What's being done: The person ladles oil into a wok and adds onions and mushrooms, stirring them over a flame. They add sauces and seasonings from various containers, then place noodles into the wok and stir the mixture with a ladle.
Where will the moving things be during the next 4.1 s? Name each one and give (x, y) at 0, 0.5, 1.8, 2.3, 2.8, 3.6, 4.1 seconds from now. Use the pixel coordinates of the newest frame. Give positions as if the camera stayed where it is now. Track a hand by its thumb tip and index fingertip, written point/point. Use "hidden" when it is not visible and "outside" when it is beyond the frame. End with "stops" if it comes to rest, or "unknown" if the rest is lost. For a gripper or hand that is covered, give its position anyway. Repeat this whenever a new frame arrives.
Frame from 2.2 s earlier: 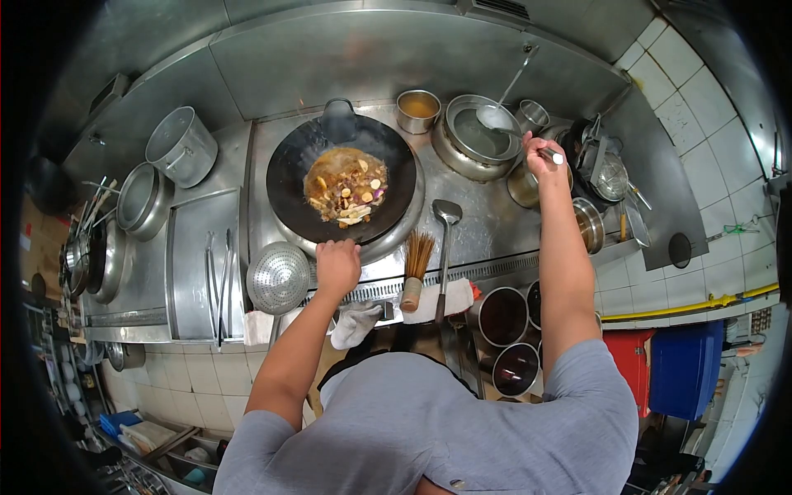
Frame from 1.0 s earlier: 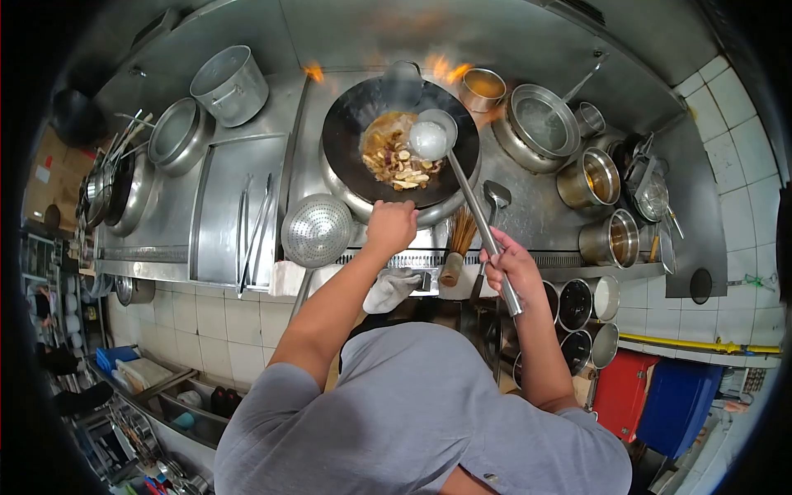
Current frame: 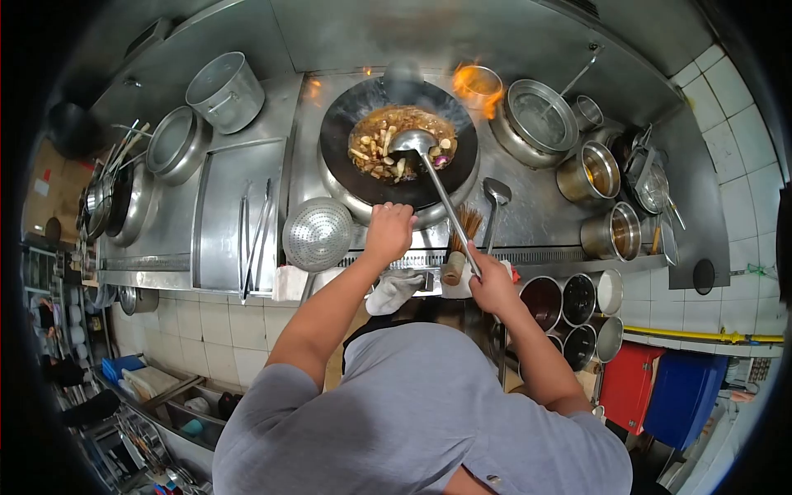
long-handled steel ladle: (439, 188) (415, 184) (573, 122) (579, 122) (574, 124) (576, 129) (578, 134)
right hand: (474, 278)/(471, 242) (458, 260)/(453, 229) (599, 126)/(595, 119) (606, 129)/(598, 123) (605, 133)/(599, 129) (608, 138)/(601, 132) (606, 149)/(599, 143)

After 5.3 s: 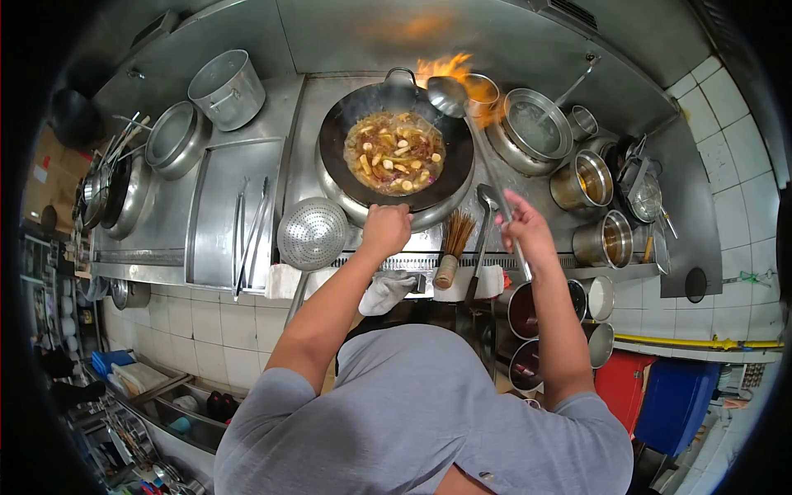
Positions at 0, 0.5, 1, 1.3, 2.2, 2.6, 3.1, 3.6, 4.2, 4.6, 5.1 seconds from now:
black wok: (396, 146) (397, 146) (401, 146) (400, 146) (397, 146) (396, 148) (395, 147) (551, 241) stops
long-handled steel ladle: (479, 148) (564, 123) (564, 130) (561, 132) (543, 149) (474, 171) (442, 180) (526, 213) (587, 428) (567, 436) (568, 431)
small metal seasoning spoon: hidden hidden hidden hidden hidden hidden hidden hidden (520, 468) (524, 468) (533, 453)
left hand: (410, 216)/(403, 220) (409, 216)/(403, 220) (411, 216)/(404, 221) (412, 216)/(403, 221) (411, 216)/(403, 220) (409, 217)/(401, 222) (409, 219)/(404, 212) (512, 274)/(512, 256) (564, 427)/(570, 418) (556, 437)/(554, 427) (566, 429)/(558, 420)
right hand: (505, 226)/(505, 194) (592, 131)/(591, 129) (595, 138)/(589, 132) (593, 140)/(586, 133) (588, 188)/(570, 178) (519, 225)/(504, 203) (458, 261)/(464, 229) (471, 318)/(487, 298) (512, 466)/(512, 464) (522, 470)/(524, 467) (529, 462)/(531, 457)

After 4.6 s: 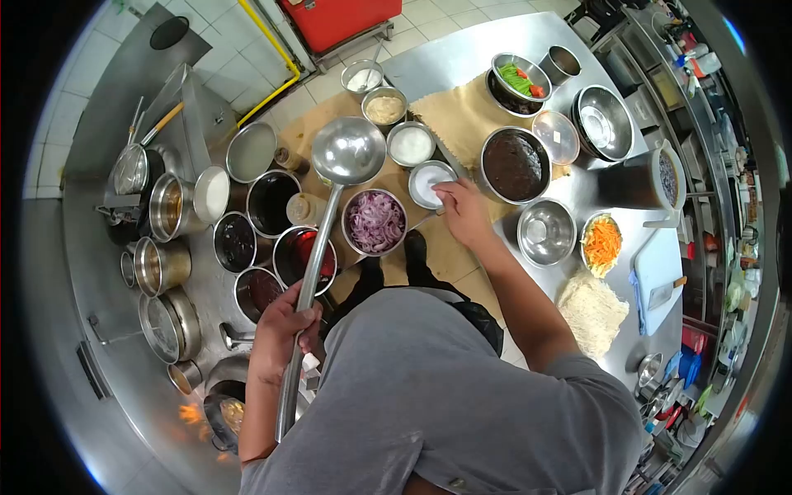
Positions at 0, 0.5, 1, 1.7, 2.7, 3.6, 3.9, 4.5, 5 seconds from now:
long-handled steel ladle: (323, 235) (320, 225) (318, 209) (313, 202) (291, 176) (287, 157) (291, 155) (288, 160) (282, 144)
small metal seasoning spoon: (439, 188) (424, 150) (420, 138) (419, 138) (389, 115) (393, 114) (381, 96) (395, 109) (359, 75)
left hand: (313, 313)/(317, 280) (297, 294)/(311, 264) (296, 267)/(313, 241) (292, 264)/(307, 238) (283, 230)/(294, 210) (284, 194)/(292, 182) (286, 193)/(295, 181) (284, 195)/(293, 183) (281, 179)/(291, 165)
right hand: (443, 192)/(438, 187) (441, 149)/(433, 148) (440, 149)/(435, 147) (438, 149)/(432, 145) (403, 115)/(398, 116) (412, 111)/(404, 112) (400, 101)/(393, 100) (415, 105)/(409, 106) (370, 72)/(368, 73)

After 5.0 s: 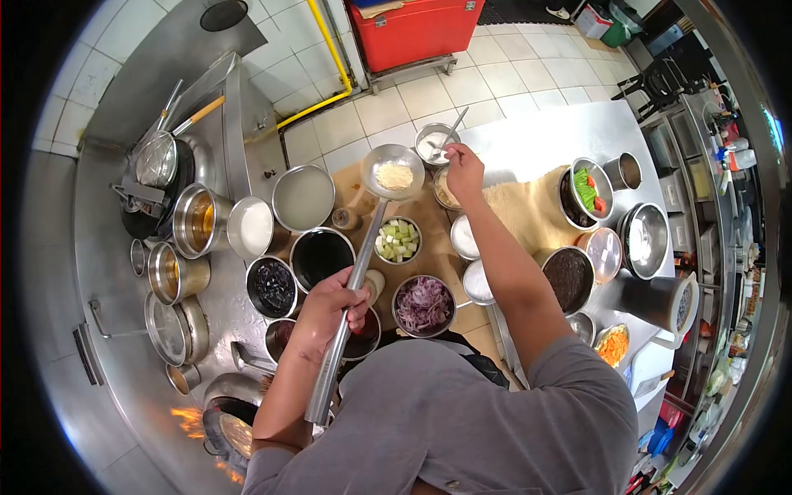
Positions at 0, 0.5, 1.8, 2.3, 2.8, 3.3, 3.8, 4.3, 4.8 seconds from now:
black wok: (230, 433) (230, 433) (230, 433) (230, 433) (230, 433) (253, 473) (253, 467) (252, 462) (251, 458)
long-handled steel ladle: (366, 249) (366, 236) (369, 257) (367, 326) (228, 432) (252, 451) (265, 468) (244, 473) (254, 462)
small metal seasoning spoon: (439, 148) (442, 142) (441, 147) (492, 287) hidden hidden hidden hidden hidden
left hand: (365, 293)/(372, 274) (365, 276)/(371, 258) (370, 290)/(372, 275) (361, 376)/(375, 336) (275, 452)/(261, 425) (285, 460)/(282, 462) (277, 460)/(281, 461) stops
right hand: (452, 149)/(449, 147) (462, 142)/(454, 141) (465, 148)/(455, 147) (493, 280)/(493, 277) (309, 470)/(298, 457) (304, 447)/(284, 438) (276, 462)/(277, 460) (262, 468)/(257, 462) (276, 462)/(262, 451)

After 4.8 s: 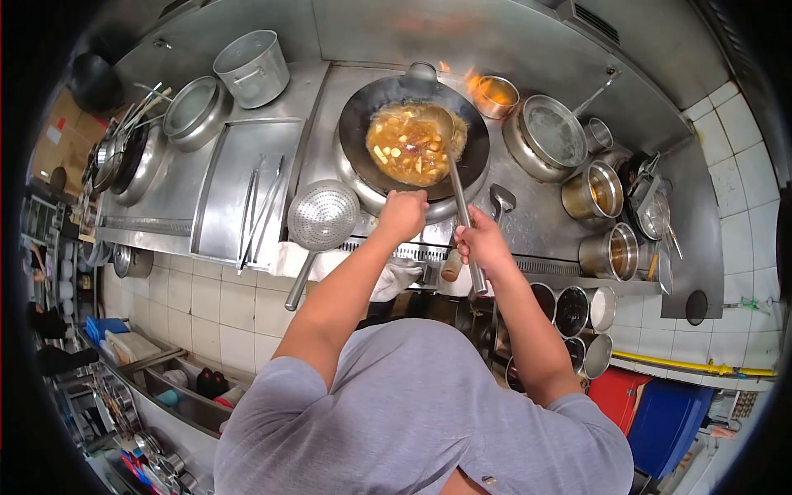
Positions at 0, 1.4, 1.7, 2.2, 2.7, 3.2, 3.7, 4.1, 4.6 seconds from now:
long-handled steel ladle: (455, 182) (471, 185) (553, 260) (586, 441) (576, 455) (589, 450) stops
small dark sauce bottle: (578, 383) (578, 383) (578, 383) (578, 383) (581, 390) (579, 408) (582, 399) (581, 396) (589, 393)
left hand: (425, 204)/(420, 206) (427, 215)/(429, 200) (500, 290)/(512, 274) (573, 383)/(587, 371) (576, 399)/(588, 388) (597, 409)/(594, 405) (599, 404)/(593, 402) (598, 401)/(592, 400) (590, 402)/(599, 394)
right hand: (456, 231)/(462, 205) (462, 272)/(478, 237) (529, 351)/(534, 314) (528, 483)/(543, 466) (535, 482)/(545, 470) (550, 481)/(560, 467) (553, 480)/(562, 466) stops

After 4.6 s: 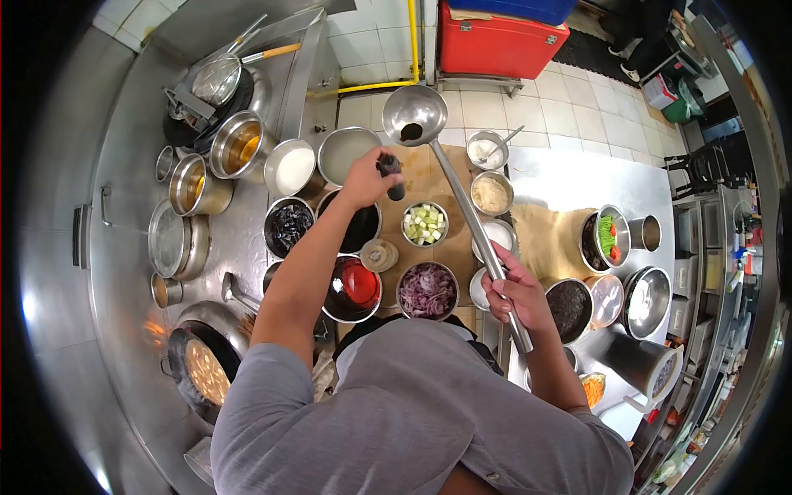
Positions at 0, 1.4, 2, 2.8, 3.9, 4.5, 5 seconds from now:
long-handled steel ladle: (458, 189) (202, 350) (206, 416) (207, 409) (310, 308) (211, 379) (213, 403)
small dark sauce bottle: (391, 176) (376, 193) stops
translucent squeeze bottle: (379, 255) (190, 391) (214, 419) (209, 417) (351, 268) hidden hidden
left hand: (400, 176)/(391, 158) (203, 407)/(178, 399) (224, 432)/(213, 432) (218, 434)/(212, 431) (360, 285)/(332, 261) (298, 352)/(289, 343) (238, 406)/(236, 407)
right hand: (496, 284)/(489, 242) (258, 386)/(241, 351) (243, 427)/(228, 410) (241, 420)/(228, 402) (408, 401)/(370, 359) (284, 419)/(257, 385) (240, 413)/(231, 400)

